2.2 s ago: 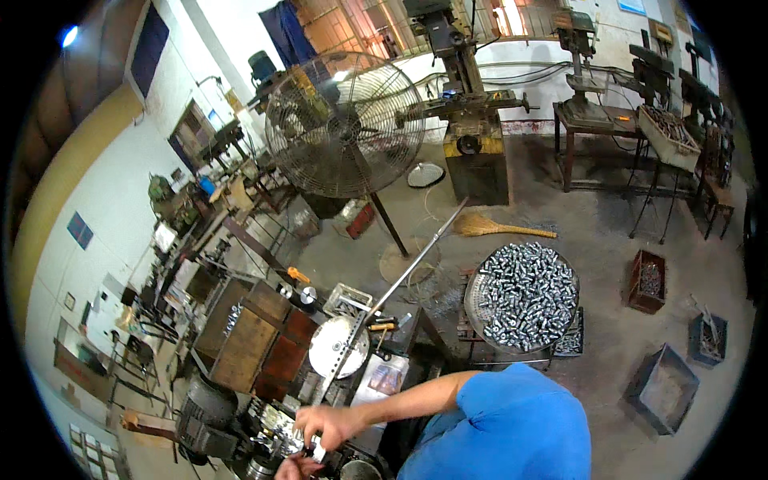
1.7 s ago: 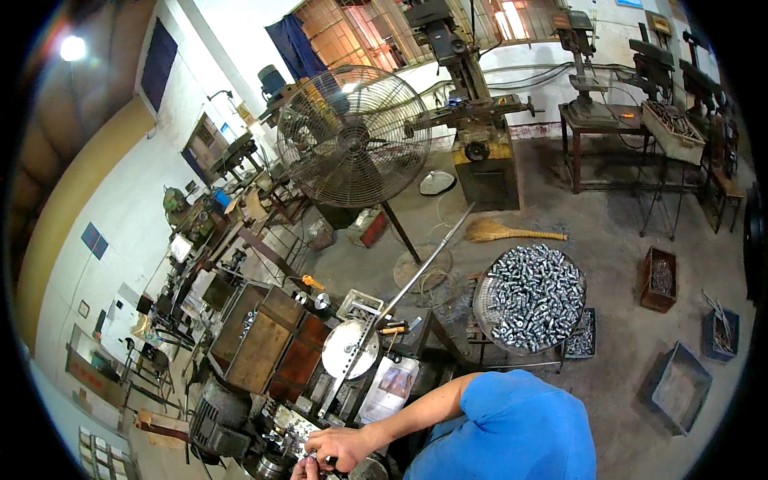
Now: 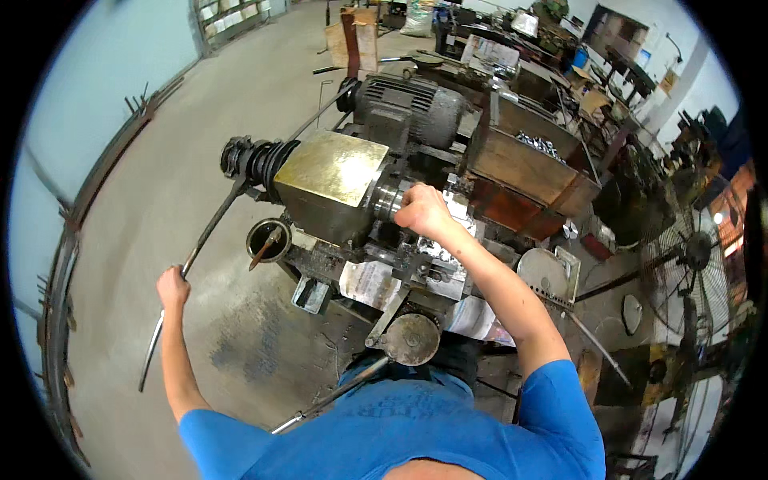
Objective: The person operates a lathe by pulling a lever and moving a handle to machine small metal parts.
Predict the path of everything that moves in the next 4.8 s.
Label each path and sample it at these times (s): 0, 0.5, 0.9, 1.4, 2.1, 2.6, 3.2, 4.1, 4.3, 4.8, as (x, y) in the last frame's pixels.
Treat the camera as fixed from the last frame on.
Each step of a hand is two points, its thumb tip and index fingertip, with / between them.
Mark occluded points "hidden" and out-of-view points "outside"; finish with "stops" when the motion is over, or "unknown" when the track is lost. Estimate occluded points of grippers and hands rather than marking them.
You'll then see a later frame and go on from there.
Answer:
long curved steel clamping lever: (186, 266) (198, 281) (198, 281) (198, 281) (198, 281) (198, 281) (228, 288) (219, 279) (214, 263) (234, 228)
straight steel feed lever: (596, 344) (603, 353) (568, 372) (536, 397) (597, 346) stops
lathe carriage with tool post: (442, 246) (442, 246) (428, 244) (428, 241) (420, 247) (443, 245) stops
small black switch handle: hidden (288, 284) (287, 289) (290, 291) (300, 291) (307, 293) (307, 293) hidden hidden hidden
left hand: (184, 271)/(184, 264) (286, 293)/(288, 286) (266, 316)/(256, 305) (283, 298)/(274, 285) (303, 301)/(294, 296) (270, 281)/(268, 274) (237, 301)/(224, 305) (229, 284)/(226, 285) (221, 283)/(219, 283) (228, 275)/(226, 280)
right hand: (406, 213)/(409, 207) (571, 309)/(576, 299) (568, 373)/(575, 372) (535, 394)/(545, 392) (586, 338)/(597, 330) (486, 267)/(489, 239) (408, 231)/(410, 226) (522, 391)/(546, 383) (505, 380)/(521, 338) (537, 411)/(544, 412)

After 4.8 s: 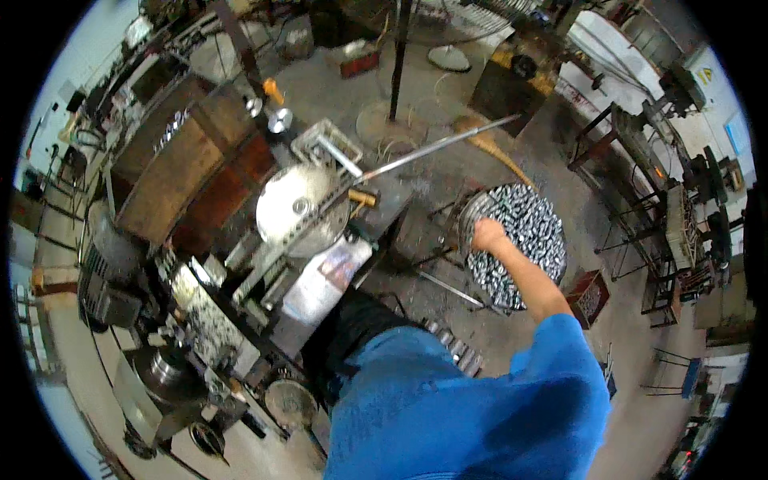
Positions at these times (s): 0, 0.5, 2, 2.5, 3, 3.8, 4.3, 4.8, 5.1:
long curved steel clamping lever: (196, 472) hidden outside outside outside outside outside stops
straight steel feed lever: (442, 144) (442, 144) (442, 144) (442, 144) (442, 144) (442, 144) (442, 140) (460, 214) (455, 237)
lathe carriage with tool post: (210, 322) (210, 322) (210, 322) (210, 322) (210, 322) (210, 322) (239, 283) (228, 308) (219, 316)
small shiny metal part: hidden hidden (159, 333) (178, 344) (176, 349) (181, 344) stops
left hand: outside (226, 468)/(227, 468) outside outside outside outside (259, 430)/(256, 426) (293, 452)/(288, 450) (274, 444)/(269, 442)
right hand: (471, 240)/(477, 231) (462, 239)/(464, 231) (202, 358)/(188, 355) (194, 349)/(190, 339) (186, 359)/(184, 347) (188, 342)/(176, 335) (414, 151)/(411, 133) (451, 225)/(457, 215) (445, 252)/(453, 241)

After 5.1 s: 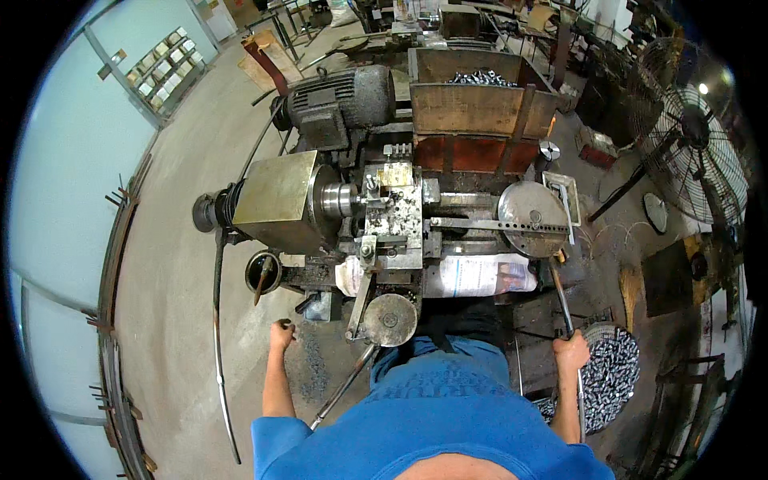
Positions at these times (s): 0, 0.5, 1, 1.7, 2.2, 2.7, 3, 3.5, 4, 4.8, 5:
long curved steel clamping lever: (217, 336) (217, 336) (217, 336) (233, 325) (231, 294) (230, 303) (230, 308) (229, 318) (235, 308) (236, 331) (237, 334)
straight steel feed lever: (571, 340) (615, 288) (620, 265) (625, 269) stops
small shiny metal part: (360, 200) (360, 200) (360, 200) (346, 201) (438, 58) hidden hidden hidden hidden hidden hidden
left hand: (293, 326)/(289, 321) (313, 306)/(303, 307) (313, 316)/(305, 314) (242, 328)/(233, 338) (241, 308)/(241, 310) (242, 301)/(239, 307) (236, 301)/(235, 309) (240, 311)/(242, 317) (244, 308)/(246, 313) (250, 343)/(238, 337) (251, 344)/(240, 344)
right hand: (564, 340)/(573, 339) (606, 285)/(613, 281) (571, 241)/(580, 219) (355, 219)/(354, 212) (439, 111)/(434, 82) (561, 341)/(573, 333) (571, 349)/(576, 349) (577, 349)/(586, 348) (589, 345)/(594, 346) (368, 212)/(370, 200) (358, 212)/(360, 201)

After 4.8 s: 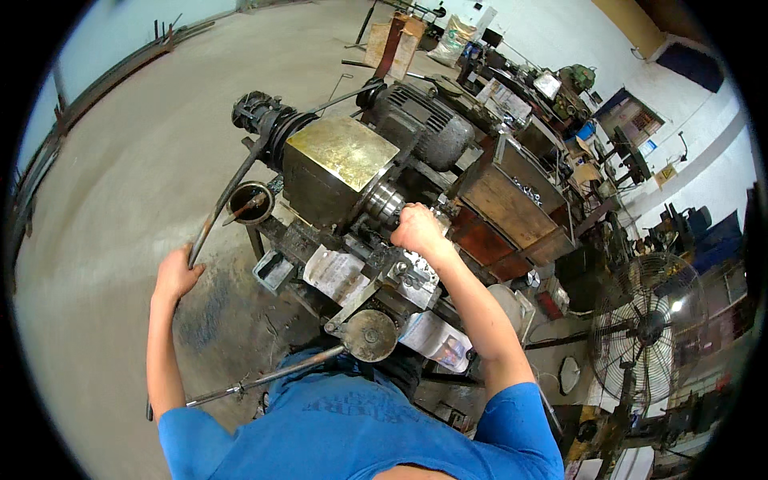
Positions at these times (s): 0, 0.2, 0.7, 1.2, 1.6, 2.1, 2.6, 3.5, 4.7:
long curved steel clamping lever: (198, 244) (194, 247) (159, 206) (162, 224) (162, 224) (162, 224) (162, 224) (162, 224) (208, 214)
straight steel feed lever: (546, 404) (546, 404) (546, 404) (546, 404) (533, 400) (479, 428) (514, 412) (544, 397) (540, 394)
lathe carriage with tool post: (416, 266) (416, 266) (416, 266) (416, 266) (404, 256) (405, 251) (408, 252) (423, 255) (423, 255)
small black switch handle: hidden hidden hidden (261, 266) (246, 261) (253, 261) (248, 260) (263, 264) (275, 264)
small shiny metal part: (403, 212) (400, 211) (395, 207) (394, 216) (394, 216) (394, 216) (394, 216) (394, 216) (529, 197)
left hand: (202, 266)/(191, 250) (200, 267)/(188, 259) (147, 215)/(147, 212) (257, 275)/(256, 267) (240, 268)/(239, 260) (226, 289)/(225, 281) (256, 271)/(252, 258) (261, 276)/(253, 268) (211, 232)/(213, 230)
right hand: (401, 233)/(407, 226) (395, 227)/(398, 220) (394, 218)/(398, 214) (509, 328)/(511, 317) (520, 398)/(529, 396) (469, 424)/(477, 426) (509, 408)/(515, 409) (526, 370)/(536, 363) (514, 223)/(520, 207)

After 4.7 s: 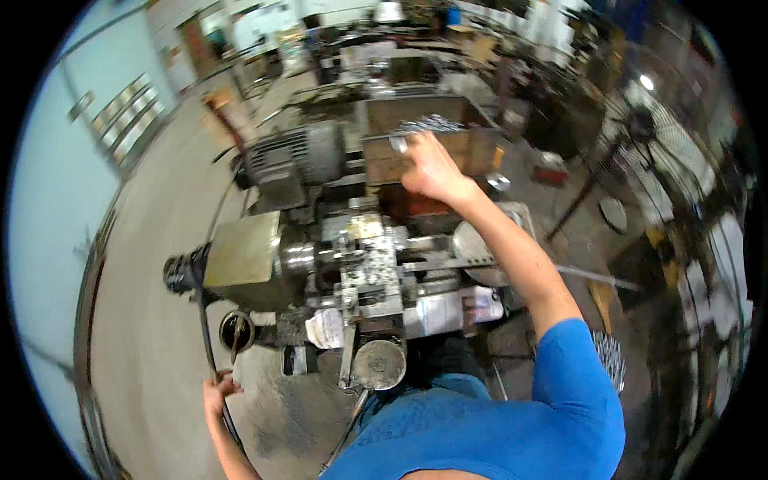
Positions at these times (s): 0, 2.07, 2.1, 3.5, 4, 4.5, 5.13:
long curved steel clamping lever: (214, 372) (225, 416) (225, 416) (183, 389) (197, 400) stops
straight steel feed lever: (590, 275) (590, 275) (590, 275) (590, 275) (590, 275) (585, 274) (555, 351)
small black switch handle: (288, 361) hidden hidden hidden (272, 363) (281, 364) (281, 364)
small shiny metal part: hidden (376, 314) (374, 314) (323, 258) stops
left hand: (227, 380)/(229, 377) (363, 317)/(375, 332) (364, 318)/(371, 330) (195, 396)/(187, 388) (276, 369)/(274, 363) (267, 411)/(260, 406) (280, 391)/(276, 387)
right hand: (405, 180)/(398, 162) (394, 349)/(377, 335) (391, 349)/(375, 335) (326, 301)/(309, 285) (337, 411)/(308, 404) (576, 280)/(579, 265) (549, 359)/(557, 355)

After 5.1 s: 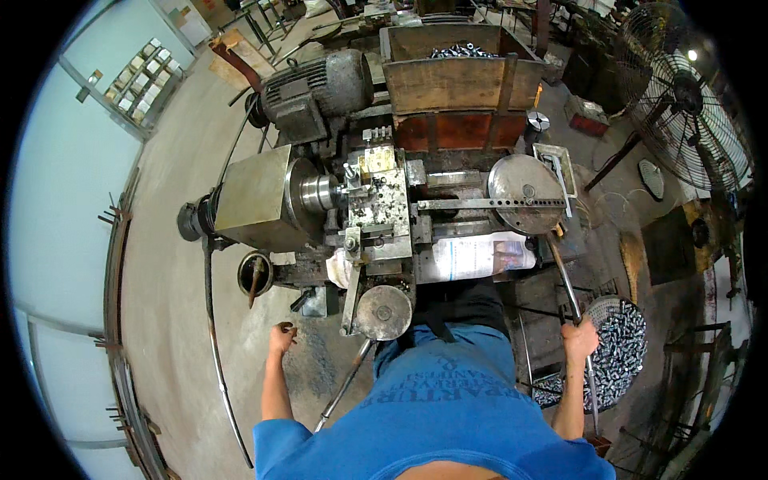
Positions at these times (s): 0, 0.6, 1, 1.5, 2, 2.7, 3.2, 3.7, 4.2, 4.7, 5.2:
long curved steel clamping lever: (212, 342) (212, 342) (212, 342) (212, 342) (227, 335) (216, 315) (212, 314) (217, 313) (227, 325) (231, 335) (230, 335)
straight steel feed lever: (580, 322) (611, 273) (623, 237) stops
small shiny metal part: hidden hidden hidden hidden hidden hidden hidden hidden (556, 238) (338, 182) (330, 185)
left hand: (295, 328)/(292, 325) (301, 307)/(291, 299) (312, 308)/(300, 307) (238, 302)/(236, 298) (239, 338)/(239, 349) (225, 326)/(229, 326) (224, 318)/(228, 317) (228, 319)/(231, 318) (238, 321)/(241, 323) (248, 345)/(234, 340) (235, 354)/(229, 353)
right hand: (571, 329)/(581, 326) (610, 277)/(616, 272) (615, 238)/(622, 227) (404, 216)/(390, 190) (342, 213)/(343, 205) (579, 215)/(582, 187) (590, 335)/(596, 330) (586, 325)/(593, 326) (561, 266)/(558, 249) (351, 207)/(350, 196) (336, 207)/(340, 198)

